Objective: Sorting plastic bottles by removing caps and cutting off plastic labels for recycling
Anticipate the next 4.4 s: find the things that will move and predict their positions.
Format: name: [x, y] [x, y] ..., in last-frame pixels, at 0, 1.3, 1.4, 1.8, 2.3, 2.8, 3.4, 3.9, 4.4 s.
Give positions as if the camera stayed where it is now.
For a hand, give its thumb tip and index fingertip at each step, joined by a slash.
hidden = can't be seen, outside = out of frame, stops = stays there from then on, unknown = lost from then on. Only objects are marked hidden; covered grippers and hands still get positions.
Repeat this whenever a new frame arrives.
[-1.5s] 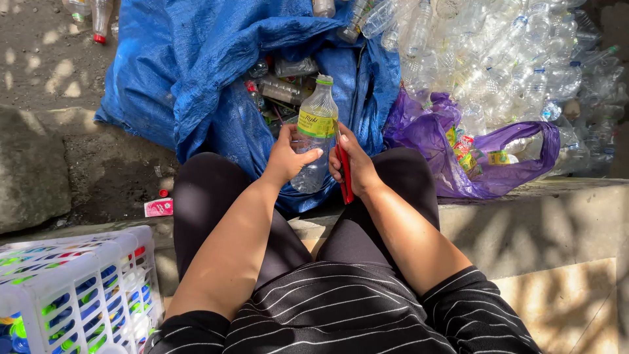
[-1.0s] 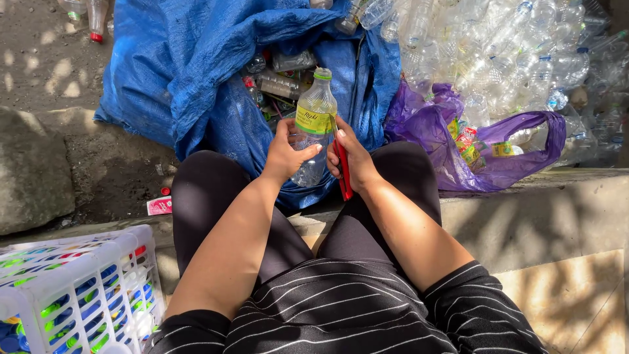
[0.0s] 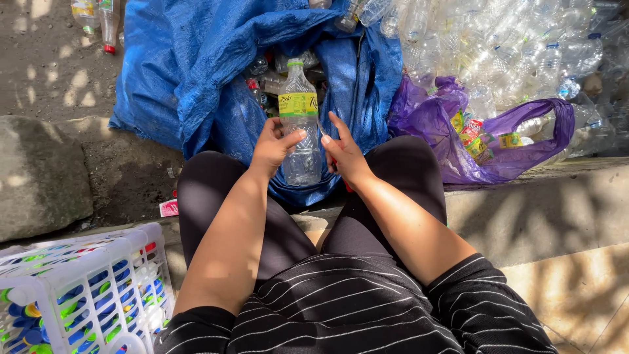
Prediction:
clear plastic bottle with green neck ring: [300, 124] [304, 127] [307, 134] [302, 149] [310, 138] [312, 140] [308, 138] [302, 136] [264, 109]
red utility knife: [334, 157] [357, 150] [361, 148] [403, 138] [474, 179] [468, 181] [468, 172] [373, 171] [357, 158]
yellow-green bottle label: [298, 104] [318, 105] [334, 104] [383, 97] [506, 128] [490, 150] hidden hidden hidden
left hand: [305, 133]/[287, 122] [300, 138]/[297, 123] [298, 149]/[303, 122] [285, 165]/[309, 130] [298, 153]/[309, 123] [304, 149]/[314, 119] [299, 146]/[309, 118] [295, 144]/[301, 119] [259, 126]/[262, 94]
right hand: [326, 138]/[331, 116] [360, 113]/[358, 98] [366, 112]/[364, 99] [430, 102]/[431, 91] [509, 157]/[512, 154] [495, 158]/[487, 159] [501, 149]/[486, 149] [386, 132]/[375, 135] [369, 123]/[356, 127]

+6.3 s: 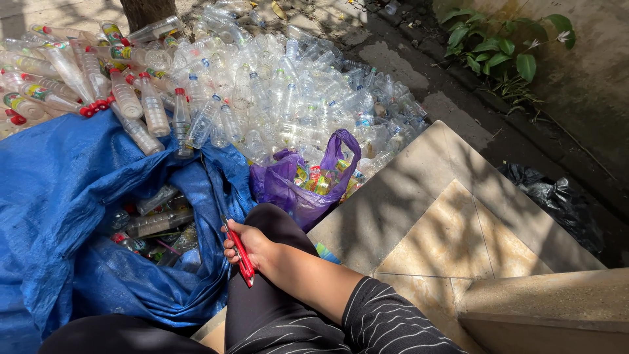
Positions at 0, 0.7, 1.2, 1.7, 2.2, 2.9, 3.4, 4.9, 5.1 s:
red utility knife: [240, 253] [239, 253] [244, 252] [246, 253] [249, 252] [234, 249] [229, 248] [233, 238] [228, 234]
right hand: [230, 218]/[223, 228] [230, 218]/[223, 228] [236, 220]/[229, 230] [238, 220]/[231, 230] [241, 220]/[235, 230] [223, 216]/[219, 227] [220, 215]/[214, 227] [232, 204]/[222, 214] [225, 199]/[214, 207]

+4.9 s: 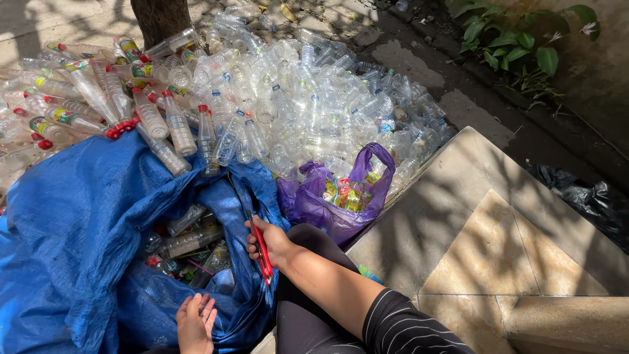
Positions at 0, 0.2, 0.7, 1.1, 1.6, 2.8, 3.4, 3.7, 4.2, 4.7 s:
red utility knife: [260, 249] [256, 246] [238, 248] [246, 253] [247, 255] [249, 239] [251, 240] [249, 238] [250, 228] [258, 230]
left hand: [194, 296]/[195, 299] [194, 297]/[194, 300] [197, 295]/[194, 302] [201, 296]/[199, 301] [201, 298]/[200, 303] [156, 279]/[158, 278] [161, 285]/[164, 286] [163, 289]/[167, 289] [172, 290]/[178, 291] [191, 295]/[185, 306]
right hand: [258, 215]/[248, 225] [252, 210]/[241, 219] [235, 212]/[223, 221] [243, 220]/[234, 230] [244, 223]/[235, 233] [249, 205]/[234, 211] [250, 205]/[236, 212] [249, 205]/[234, 211] [250, 194]/[237, 200] [260, 199]/[247, 208]

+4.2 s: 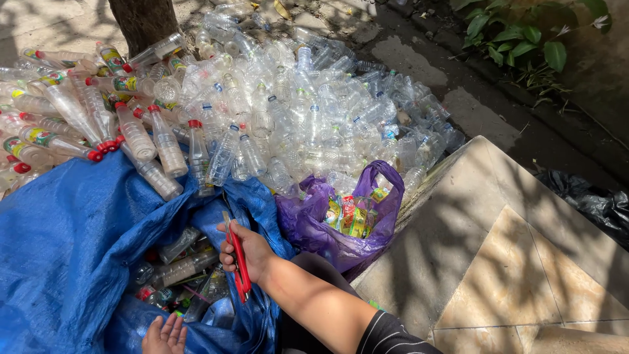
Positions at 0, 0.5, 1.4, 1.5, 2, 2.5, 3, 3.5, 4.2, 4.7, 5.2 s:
red utility knife: [237, 260] [246, 254] [242, 262] [238, 261] [239, 256] [239, 257] [260, 265] [238, 265] [197, 290] [197, 295] [203, 297]
clear Aqua bottle with blue neck ring: hidden hidden [157, 301] [155, 298] [186, 287] [203, 298] [224, 335] [219, 353] outside outside outside
blue bottle cap: hidden hidden hidden hidden hidden hidden [233, 265] [216, 284] [199, 310] [197, 316] [190, 321]
blue Aqua label: hidden hidden hidden hidden [180, 283] [201, 276] [227, 307] [218, 331] [218, 347] outside outside
left hand: [154, 323]/[160, 321] [175, 327]/[169, 337] [165, 296]/[157, 304] [163, 289]/[154, 301] [194, 285]/[197, 300] [222, 342]/[194, 331] outside outside [250, 353]/[209, 352] outside/[207, 345] outside/[216, 335]
right hand: [234, 222]/[220, 228] [246, 220]/[232, 229] [236, 233]/[226, 242] [232, 233]/[222, 241] [232, 229]/[224, 237] [217, 234]/[217, 240] [229, 265]/[240, 264] [203, 283]/[232, 275] [180, 317]/[204, 296] [180, 323]/[205, 301] [173, 329]/[197, 310]

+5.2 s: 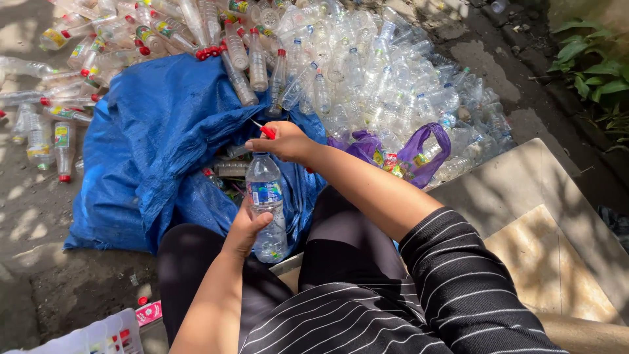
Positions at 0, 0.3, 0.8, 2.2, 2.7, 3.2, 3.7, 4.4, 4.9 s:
red utility knife: [272, 136] [279, 133] [141, 279] [272, 199] [273, 203] [284, 212] [279, 203] [291, 194] [318, 169]
clear Aqua bottle with blue neck ring: [266, 206] [264, 202] [253, 163] [237, 178] [238, 179] [237, 180] [243, 184] [244, 183] [275, 212]
blue bottle cap: [258, 148] [252, 126] [105, 311] hidden hidden hidden hidden hidden hidden
blue Aqua label: [264, 192] [262, 185] [246, 156] [233, 170] [234, 171] [230, 168] [236, 168] [236, 169] [279, 203]
torn colorful label piece: hidden hidden hidden hidden hidden hidden hidden [263, 161] [273, 177]
left hand: [274, 215]/[261, 189] [268, 212]/[266, 195] [266, 173]/[254, 171] [247, 191]/[231, 177] [245, 186]/[228, 176] [241, 184]/[228, 178] [239, 185]/[236, 185] [239, 190]/[241, 180] [273, 222]/[266, 201]
right hand: [247, 145]/[264, 145] [248, 127]/[258, 129] [106, 309]/[114, 299] [257, 171]/[252, 158] [258, 176]/[254, 164] [268, 189]/[263, 178] [266, 192]/[260, 171] [281, 167]/[272, 154] [307, 146]/[298, 134]

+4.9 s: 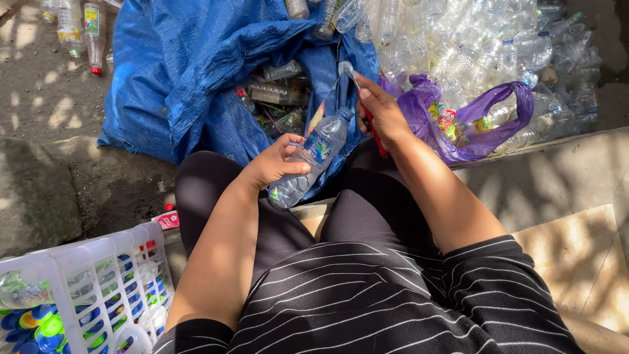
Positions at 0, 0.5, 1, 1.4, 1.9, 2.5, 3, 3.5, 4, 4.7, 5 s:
red utility knife: [371, 120] [361, 161] [343, 157] [330, 155] [361, 150] [457, 151] [460, 156] [434, 142] [350, 156] [415, 123] [437, 111]
clear Aqua bottle with blue neck ring: [311, 158] [309, 147] [310, 141] [309, 138] [297, 133] [304, 134] [308, 135] [309, 137] [311, 165] [315, 161] [303, 145]
blue Aqua label: [316, 149] [317, 125] [306, 131] [308, 128] [296, 118] [305, 117] [309, 117] [311, 118] [325, 147] [333, 120] [421, 78]
torn colorful label piece: [316, 118] [303, 102] [303, 99] [301, 108] [344, 95] hidden hidden hidden hidden hidden hidden
left hand: [307, 169]/[303, 144] [319, 151]/[294, 121] [316, 150]/[296, 115] [319, 146]/[295, 118] [305, 134]/[280, 114] [309, 136]/[288, 113] [313, 135]/[290, 112] [312, 135]/[300, 113] [313, 156]/[316, 137] [324, 175]/[319, 135] [312, 157]/[295, 120]
right hand: [365, 89]/[358, 72] [348, 132]/[337, 114] [320, 149]/[312, 123] [323, 139]/[314, 124] [363, 115]/[361, 101] [470, 129]/[458, 132] [473, 130]/[470, 129] [433, 110]/[430, 94] [339, 164]/[324, 133] [348, 126]/[338, 112] [438, 83]/[434, 73]

